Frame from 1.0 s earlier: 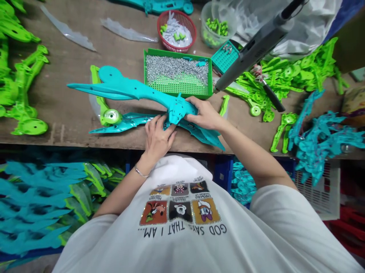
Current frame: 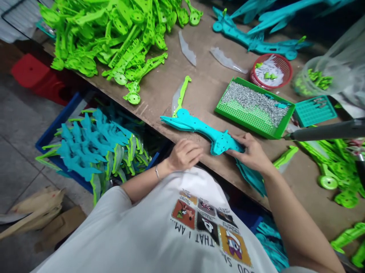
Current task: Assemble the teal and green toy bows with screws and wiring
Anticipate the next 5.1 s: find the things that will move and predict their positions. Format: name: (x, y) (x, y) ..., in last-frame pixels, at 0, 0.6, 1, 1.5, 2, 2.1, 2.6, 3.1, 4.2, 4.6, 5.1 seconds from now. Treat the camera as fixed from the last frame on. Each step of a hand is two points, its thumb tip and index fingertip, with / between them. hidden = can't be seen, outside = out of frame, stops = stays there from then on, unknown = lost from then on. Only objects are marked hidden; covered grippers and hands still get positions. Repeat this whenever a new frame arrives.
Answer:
teal bow top shell: (220, 141) (220, 144) (224, 141) (224, 138) (223, 137) (225, 137) (234, 143) (230, 137) (217, 130) stops
grey electric screwdriver: (334, 131) (334, 131) (334, 131) (334, 131) (334, 131) (334, 131) (334, 131) (334, 131) (356, 115) (347, 111) outside
left hand: (199, 151)/(200, 147) (225, 139)/(226, 130) (225, 143)/(227, 135) (264, 156)/(242, 151) (263, 156)/(239, 151) (265, 157)/(242, 153) (263, 175)/(246, 169) (264, 170)/(243, 161) (264, 160)/(244, 153) (265, 159)/(243, 152) (261, 159)/(244, 152)
right hand: (225, 150)/(227, 133) (218, 159)/(216, 162) (226, 147)/(219, 148) (224, 143)/(221, 142) (285, 175)/(275, 173) (276, 173)/(267, 172) (270, 174)/(262, 176) (262, 185)/(253, 188) (324, 97)/(305, 97) (316, 99)/(303, 99) (332, 174)/(337, 167)

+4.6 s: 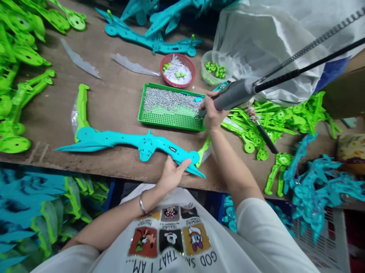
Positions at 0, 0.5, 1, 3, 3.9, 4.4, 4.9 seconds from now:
teal bow top shell: (147, 144) (147, 143) (147, 144) (175, 153) (184, 159) (184, 151) (187, 150)
grey electric screwdriver: (231, 96) (272, 173) (248, 169) (238, 114) stops
left hand: (193, 158)/(182, 154) (194, 157)/(183, 154) (194, 157)/(183, 154) (124, 156)/(121, 152) (121, 165)/(128, 171) (127, 160)/(133, 164) (127, 152)/(132, 155)
right hand: (208, 92)/(205, 93) (221, 167)/(225, 157) (203, 172)/(203, 166) (148, 138)/(161, 143) (143, 148)/(155, 156) (141, 137)/(153, 148) (173, 128)/(178, 123)

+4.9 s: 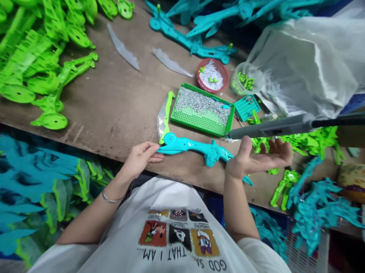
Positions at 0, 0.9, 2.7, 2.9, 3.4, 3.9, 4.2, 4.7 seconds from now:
teal bow top shell: (211, 152) (206, 150) (196, 150) (187, 150) (191, 150) stops
grey electric screwdriver: (271, 127) (235, 99) (251, 126) (274, 134) (277, 137) (284, 139) (287, 136) (284, 136)
small teal cover piece: hidden hidden hidden hidden hidden hidden (221, 133) (210, 155)
left hand: (162, 146)/(160, 149) (160, 143)/(156, 148) (147, 142)/(139, 145) (126, 141)/(122, 145) (213, 98)/(214, 101) (214, 100)/(217, 100) (221, 138)/(219, 132) (213, 155)/(209, 156)
right hand: (211, 131)/(213, 126) (208, 91)/(199, 95) (206, 132)/(202, 121) (244, 128)/(247, 122) (257, 128)/(260, 124) (260, 131)/(264, 126) (260, 131)/(261, 126) (259, 134)/(256, 128)

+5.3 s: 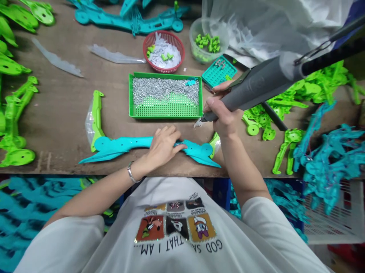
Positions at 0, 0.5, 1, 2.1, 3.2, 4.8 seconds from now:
teal bow top shell: (157, 143) (159, 143) (160, 144) (159, 144) (148, 143) (146, 143)
grey electric screwdriver: (254, 88) (228, 77) (219, 69) (218, 129) (228, 69) (230, 84)
left hand: (185, 145)/(180, 142) (190, 154)/(184, 148) (188, 154)/(191, 146) (182, 151)/(188, 147) (172, 144)/(164, 121) (174, 143)/(165, 135)
right hand: (209, 97)/(212, 91) (198, 79)/(198, 85) (189, 78)/(193, 81) (178, 140)/(184, 134) (194, 76)/(199, 76) (186, 94)/(194, 89)

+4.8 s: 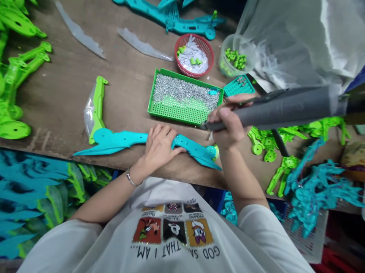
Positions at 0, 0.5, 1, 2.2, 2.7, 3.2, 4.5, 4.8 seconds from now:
grey electric screwdriver: (277, 110) (235, 131) (244, 121) (242, 83) (287, 130) (247, 149) (289, 102) (299, 155)
left hand: (185, 147)/(176, 137) (184, 146)/(178, 136) (184, 147)/(177, 136) (183, 149)/(178, 134) (197, 160)/(191, 138) (196, 154)/(192, 139) (197, 158)/(192, 138) (197, 158)/(192, 138)
right hand: (226, 107)/(230, 102) (193, 132)/(201, 124) (199, 126)/(204, 115) (209, 83)/(212, 87) (230, 124)/(238, 118) (201, 146)/(206, 144) (243, 99)/(247, 95) (244, 145)/(253, 139)

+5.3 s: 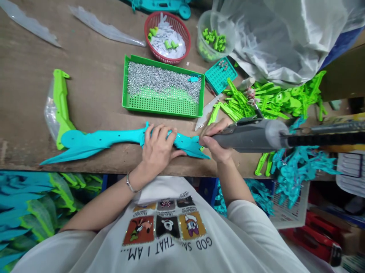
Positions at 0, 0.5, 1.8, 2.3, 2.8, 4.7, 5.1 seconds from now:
teal bow top shell: (143, 137) (143, 138) (154, 138) (155, 141) (155, 138) (155, 138) (148, 138)
grey electric screwdriver: (248, 137) (246, 78) (211, 109) (169, 109) (219, 62) (204, 144) (222, 149)
left hand: (184, 149)/(177, 130) (168, 151)/(155, 116) (160, 154)/(150, 126) (160, 154)/(149, 126) (161, 153)/(149, 126) (161, 154)/(154, 126) (163, 143)/(162, 144)
right hand: (203, 137)/(205, 135) (208, 76)/(209, 73) (158, 116)/(166, 111) (128, 132)/(141, 124) (179, 63)/(181, 71) (158, 147)/(168, 134) (167, 142)/(178, 130)

